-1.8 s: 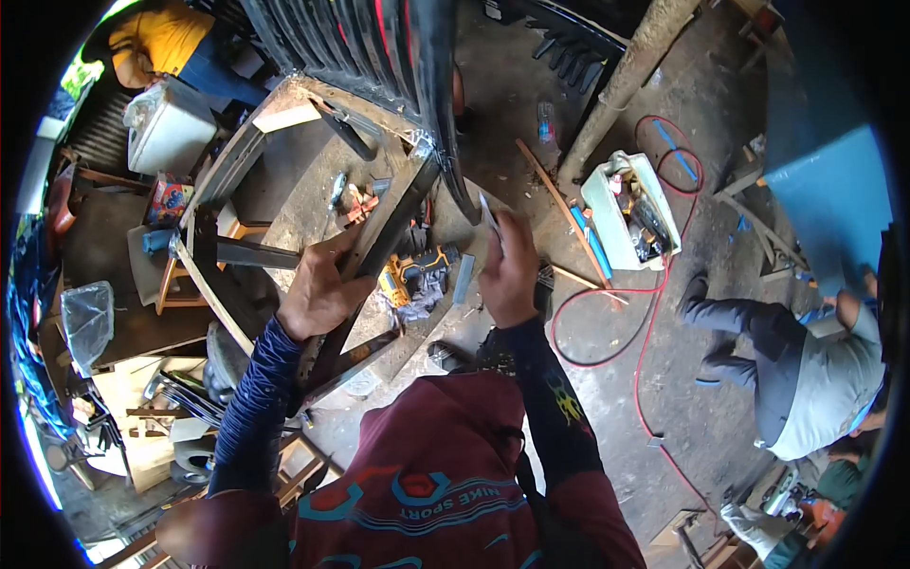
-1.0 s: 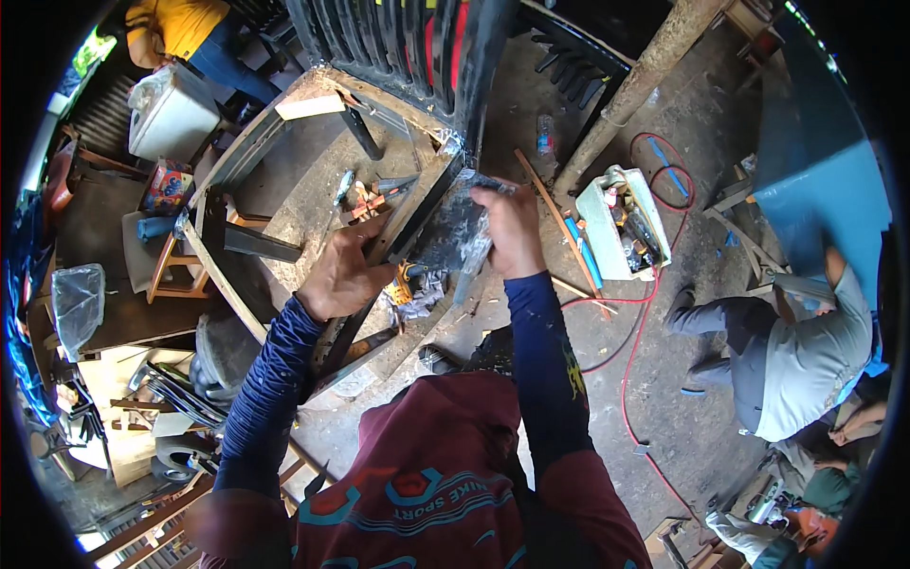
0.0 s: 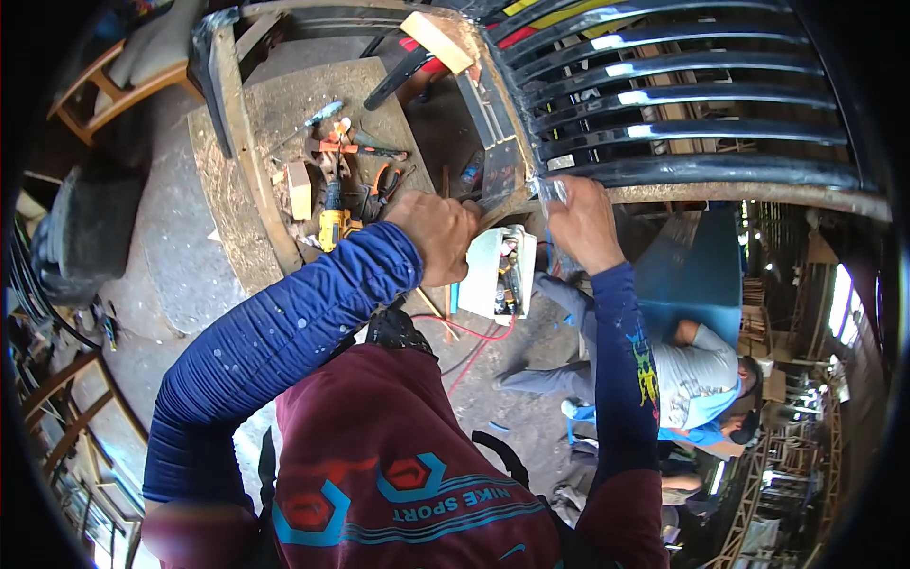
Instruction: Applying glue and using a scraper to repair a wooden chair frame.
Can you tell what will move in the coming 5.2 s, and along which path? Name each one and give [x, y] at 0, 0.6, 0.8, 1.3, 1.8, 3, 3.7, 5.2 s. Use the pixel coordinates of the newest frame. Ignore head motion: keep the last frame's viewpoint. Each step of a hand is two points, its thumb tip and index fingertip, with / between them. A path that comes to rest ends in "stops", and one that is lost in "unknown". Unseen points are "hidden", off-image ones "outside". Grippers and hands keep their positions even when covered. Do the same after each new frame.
flat metal scraper blade: [556, 220] [549, 197] [569, 223] [566, 241] [483, 332] [520, 404] [508, 404] [512, 310]
triangular wooden block: [299, 189] [299, 189] [299, 189] [299, 189] hidden [300, 189] [261, 188] hidden
left hand: [450, 258]/[453, 219] [456, 255]/[453, 208] [454, 252]/[461, 206] [451, 252]/[455, 211] [449, 245]/[449, 208] [315, 206]/[279, 200] [269, 201]/[250, 204] [438, 283]/[441, 279]
right hand: [559, 203]/[552, 192] [559, 193]/[553, 182] [569, 194]/[569, 185] [567, 226]/[564, 207] [499, 315]/[495, 317] [521, 387]/[524, 391] [515, 397]/[517, 401] [521, 312]/[518, 313]

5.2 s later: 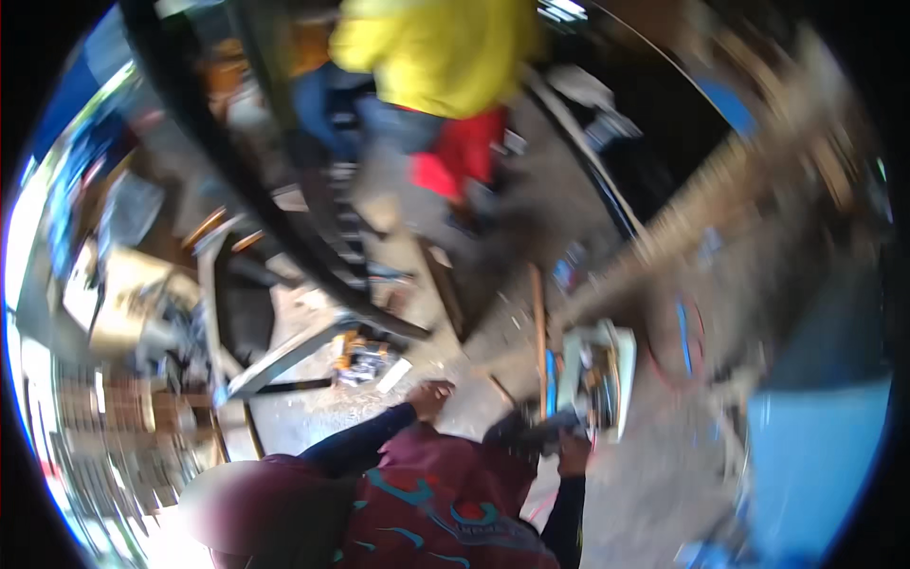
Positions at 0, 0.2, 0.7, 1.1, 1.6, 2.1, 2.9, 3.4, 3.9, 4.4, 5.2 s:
flat metal scraper blade: [547, 431] [584, 403] [487, 437] [481, 463] [473, 483] [501, 488] [523, 517] [481, 470] [437, 375] [454, 414] [484, 467]
triangular wooden block: hidden [319, 301] [319, 301] [319, 301] [319, 301] [319, 301] [308, 298] [300, 296] [327, 428] [335, 327] [371, 296]
crumpled grey-purple rag: [363, 364] [363, 364] [359, 364] [357, 364] [354, 364] [344, 352] [308, 271] stops
left hand: [444, 396]/[453, 391] [419, 403]/[425, 395] [388, 397]/[384, 385] [382, 371]/[374, 365] [389, 373]/[384, 382] [350, 357]/[357, 361] [328, 281]/[310, 288] [315, 297]/[297, 295] [333, 441]/[325, 421] [347, 353]/[337, 331] [388, 349]/[390, 337]
right hand: [559, 434]/[557, 434] [578, 392]/[577, 383] [494, 430]/[497, 420] [490, 461]/[492, 454] [480, 482]/[483, 478] [512, 487]/[515, 481] [531, 511]/[539, 517] [488, 472]/[493, 472] [447, 386]/[447, 374] [466, 411]/[465, 411] [543, 494]/[545, 490]

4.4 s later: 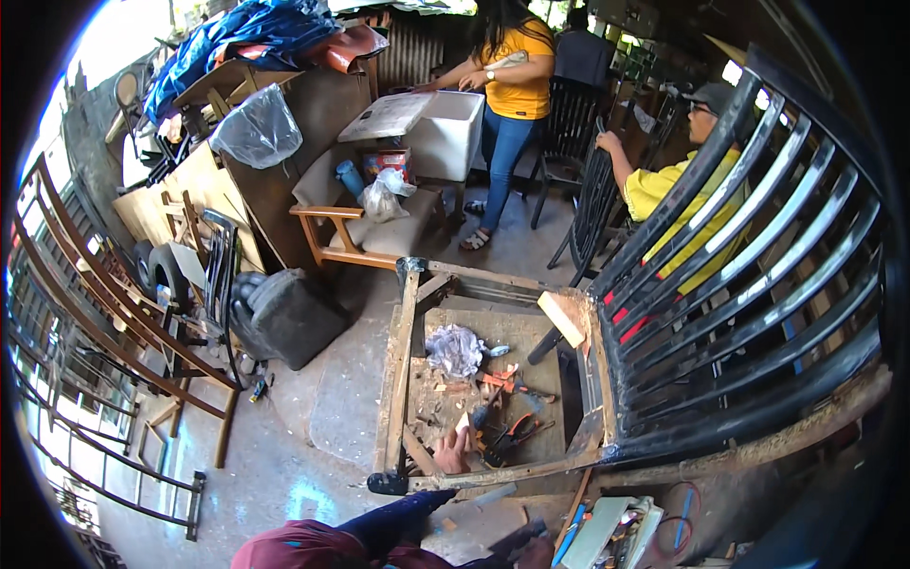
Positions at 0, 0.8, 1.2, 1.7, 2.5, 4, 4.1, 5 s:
flat metal scraper blade: [518, 539] outside outside outside outside outside outside outside
triangular wooden block: [464, 425] [506, 411] [506, 411] [506, 411] [506, 411] [506, 411] [506, 419] [501, 482]
yellow and black cordless drill: [479, 422] [463, 439] [457, 434] [437, 408] stops
grey rectangular sharpening stone: [493, 495] [493, 495] [493, 495] [493, 495] hidden [479, 390] [476, 395] hidden
left hand: [462, 455]/[465, 431] [488, 462]/[494, 452] [488, 454]/[489, 453] [469, 424]/[474, 414] [477, 505]/[497, 490] [496, 410]/[495, 391] [507, 415]/[502, 394] [482, 478]/[485, 467]
right hand: [532, 540]/[530, 540] outside outside outside outside outside outside outside/[581, 568]

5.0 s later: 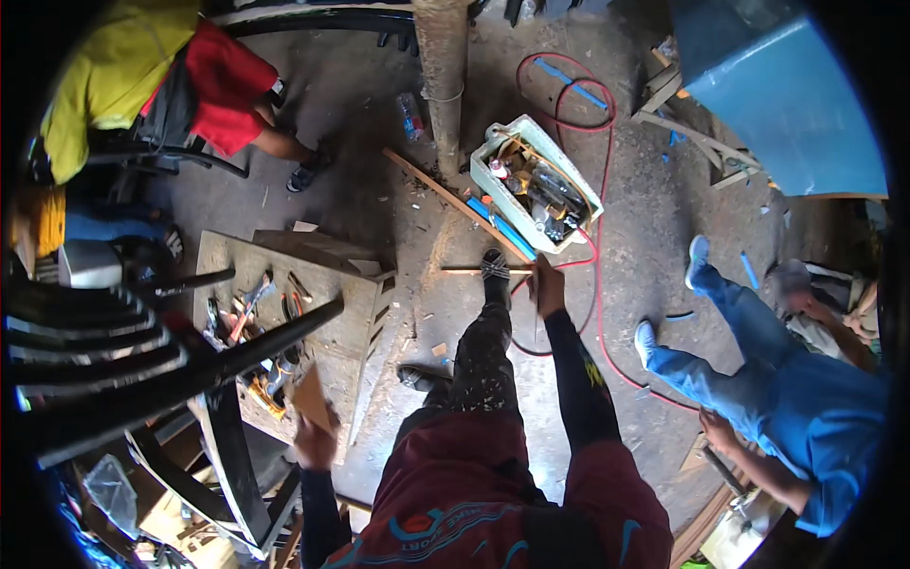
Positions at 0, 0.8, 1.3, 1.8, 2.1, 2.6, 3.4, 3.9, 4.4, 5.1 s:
flat metal scraper blade: [533, 282] hidden hidden hidden hidden [423, 464] [370, 519] [233, 529] [244, 481] [222, 497]
Coca-Cola bottle of white glue: [500, 169] hidden hidden [502, 173] [440, 287] [293, 505] [212, 558] [95, 496] [116, 447] [114, 459]
triangular wooden block: [311, 398] [356, 386] [327, 364] [314, 347] stops
left hand: [306, 413]/[307, 392] [365, 393]/[353, 391] [318, 358]/[297, 355] [320, 361]/[291, 358] [362, 373]/[342, 354] [325, 430]/[324, 403] [236, 479]/[195, 463] [250, 460]/[213, 430] stops
right hand: [538, 260]/[526, 271] [517, 167]/[500, 174] [511, 151]/[496, 160] [513, 177]/[500, 189] [478, 262]/[464, 269] [372, 419]/[367, 416] [271, 508]/[261, 441] [110, 453]/[89, 426] [117, 423]/[100, 390] [114, 440]/[99, 417]

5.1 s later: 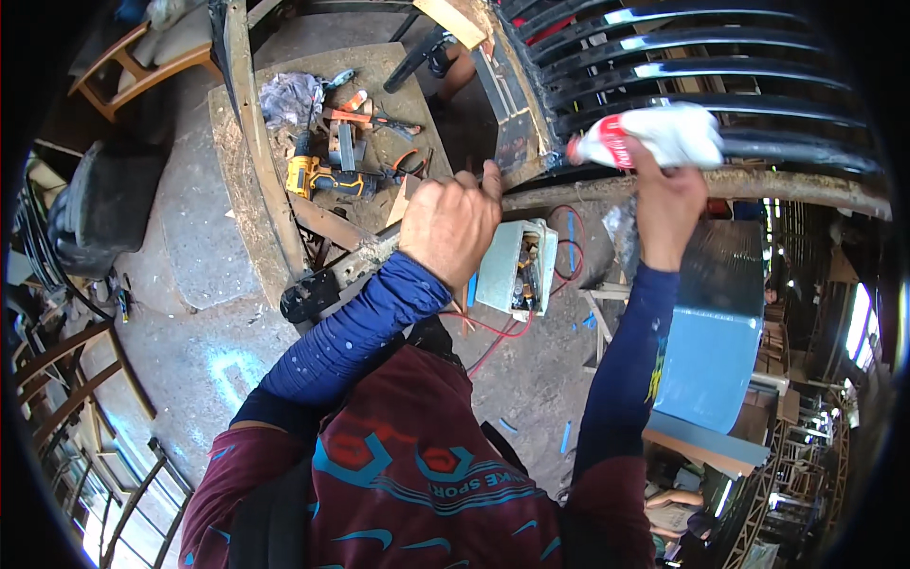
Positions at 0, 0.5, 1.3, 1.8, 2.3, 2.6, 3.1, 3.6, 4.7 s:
flat metal scraper blade: [621, 235] [610, 234] [626, 226] [583, 238] [589, 219] [604, 218] [618, 219] [618, 222] [581, 269]
Coca-Cola bottle of white glue: [650, 139] [640, 145] [664, 137] [636, 152] [619, 122] [632, 123] [644, 121] [644, 123] [618, 189]
left hand: [466, 210]/[485, 165] [472, 204]/[487, 164] [480, 205]/[485, 169] [470, 208]/[487, 166] [477, 206]/[489, 166] [486, 203]/[484, 172] [481, 207]/[491, 167] [479, 204]/[488, 166] [466, 209]/[486, 166]
right hand: [647, 139]/[653, 130] [617, 141]/[631, 130] [660, 134]/[669, 126] [612, 146]/[615, 142] [592, 129]/[606, 122] [606, 120]/[617, 110] [619, 119]/[631, 110] [620, 123]/[631, 114] [604, 190]/[613, 186]

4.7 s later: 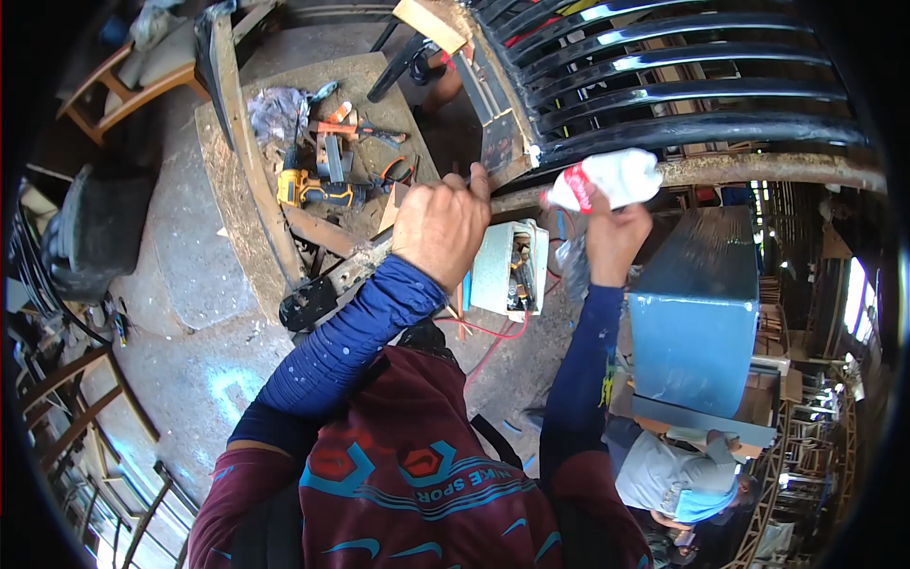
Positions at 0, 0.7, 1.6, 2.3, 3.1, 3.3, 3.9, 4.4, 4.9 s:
flat metal scraper blade: [573, 263] [459, 323] [509, 352] [503, 357] [486, 365] [479, 362] [506, 280] [574, 163] [531, 149]
Coca-Cola bottle of white glue: [604, 182] [476, 248] [527, 239] [492, 249] [517, 249] [517, 249] [517, 249] hidden hidden
left hand: [456, 212]/[473, 168] [473, 270]/[469, 228] [509, 244]/[509, 227] [474, 265]/[469, 266] [482, 264]/[472, 256] [482, 270]/[475, 265] [502, 296]/[491, 295] [435, 221]/[457, 170] [429, 226]/[448, 174]
right hand: [590, 184]/[599, 179] [462, 251]/[455, 257] [504, 327]/[500, 317] [500, 331]/[492, 321] [486, 332]/[475, 329] [483, 331]/[476, 332] [533, 279]/[514, 270] [580, 190]/[586, 165] [536, 170]/[537, 172]

